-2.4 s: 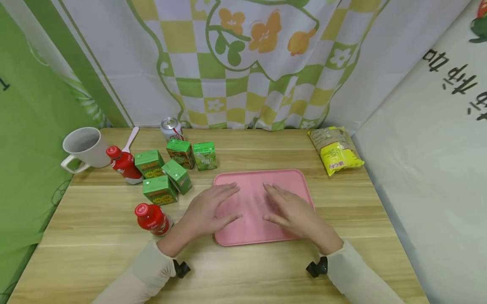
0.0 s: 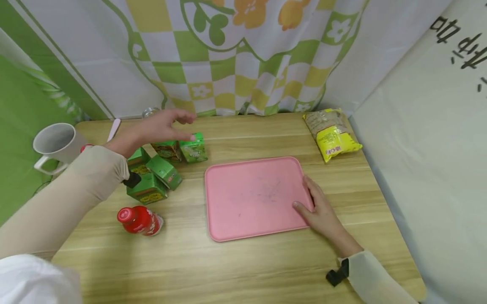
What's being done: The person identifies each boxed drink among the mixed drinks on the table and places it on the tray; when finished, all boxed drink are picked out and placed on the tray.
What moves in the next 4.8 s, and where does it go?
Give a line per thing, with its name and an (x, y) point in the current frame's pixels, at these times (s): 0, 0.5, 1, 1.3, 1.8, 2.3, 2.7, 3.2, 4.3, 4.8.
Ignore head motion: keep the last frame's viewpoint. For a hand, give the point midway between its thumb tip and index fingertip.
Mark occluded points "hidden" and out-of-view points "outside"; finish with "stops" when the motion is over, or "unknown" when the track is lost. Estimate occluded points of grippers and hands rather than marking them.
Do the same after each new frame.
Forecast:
small light-green drink carton: (193, 149) (194, 147) (194, 147) (194, 149) (208, 146) (225, 165) (226, 168) stops
left hand: (200, 129) (201, 141) (200, 144) (203, 138) (215, 138) (232, 161) (232, 165) (230, 167) (206, 148) (193, 140)

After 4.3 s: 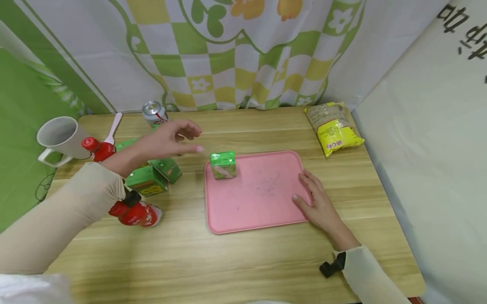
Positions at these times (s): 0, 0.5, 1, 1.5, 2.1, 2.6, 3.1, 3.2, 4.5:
small green and orange drink carton: (167, 139) (167, 139) (167, 139) (167, 139) (167, 139) (166, 139) (166, 139) (167, 139) (235, 131)
left hand: (205, 142) (191, 134) (173, 128) (164, 125) (169, 129) (172, 134) (173, 135) (173, 135) (239, 124)

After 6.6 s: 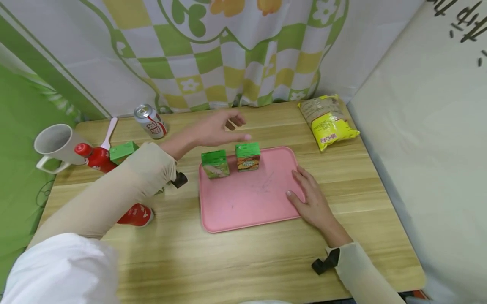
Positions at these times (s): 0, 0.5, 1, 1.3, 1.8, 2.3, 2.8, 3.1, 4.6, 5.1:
green carton with yellow flowers: (123, 152) (123, 152) (123, 152) (123, 152) (123, 152) (123, 152) (127, 154) (129, 154) (142, 126) (216, 123)
left hand: (250, 131) (179, 108) (121, 111) (119, 121) (124, 126) (140, 135) (143, 142) (142, 145) (147, 116) (232, 115)

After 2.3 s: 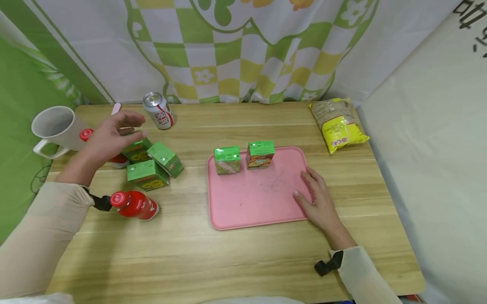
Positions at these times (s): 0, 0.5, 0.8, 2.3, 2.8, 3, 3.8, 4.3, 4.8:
green carton with yellow flowers: (135, 147) (137, 146) (138, 145) (158, 116) (242, 120) (275, 125) (289, 149) stops
left hand: (150, 126) (152, 133) (151, 136) (165, 106) (262, 112) (296, 119) (311, 146) (313, 149) (313, 150)

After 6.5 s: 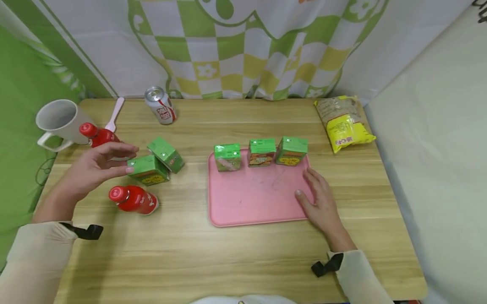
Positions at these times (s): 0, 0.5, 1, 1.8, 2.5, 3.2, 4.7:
green carton with yellow flowers: (148, 170) (147, 170) (146, 170) (133, 151) (225, 186) (231, 191) (232, 193)
left hand: (139, 159) (149, 166) (149, 165) (133, 148) (230, 184) (238, 189) (150, 147)

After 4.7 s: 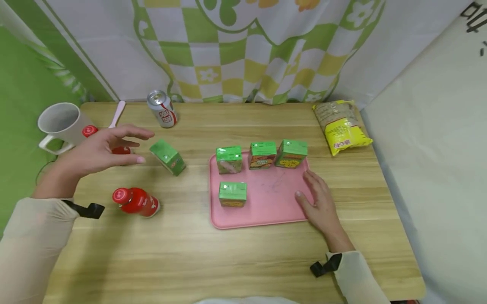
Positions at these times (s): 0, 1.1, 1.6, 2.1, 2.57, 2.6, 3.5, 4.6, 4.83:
green carton with yellow flowers and straw: (168, 157) (167, 158) (162, 137) (185, 146) (259, 165) (262, 165) (277, 183) (270, 192) (270, 192)
left hand: (153, 149) (171, 155) (167, 137) (192, 144) (264, 162) (266, 162) (279, 184) (234, 136) (229, 133)
right hand: (303, 183) (303, 183) (303, 182) (303, 182) (305, 183) (304, 183) (303, 183) (291, 146) (267, 135)

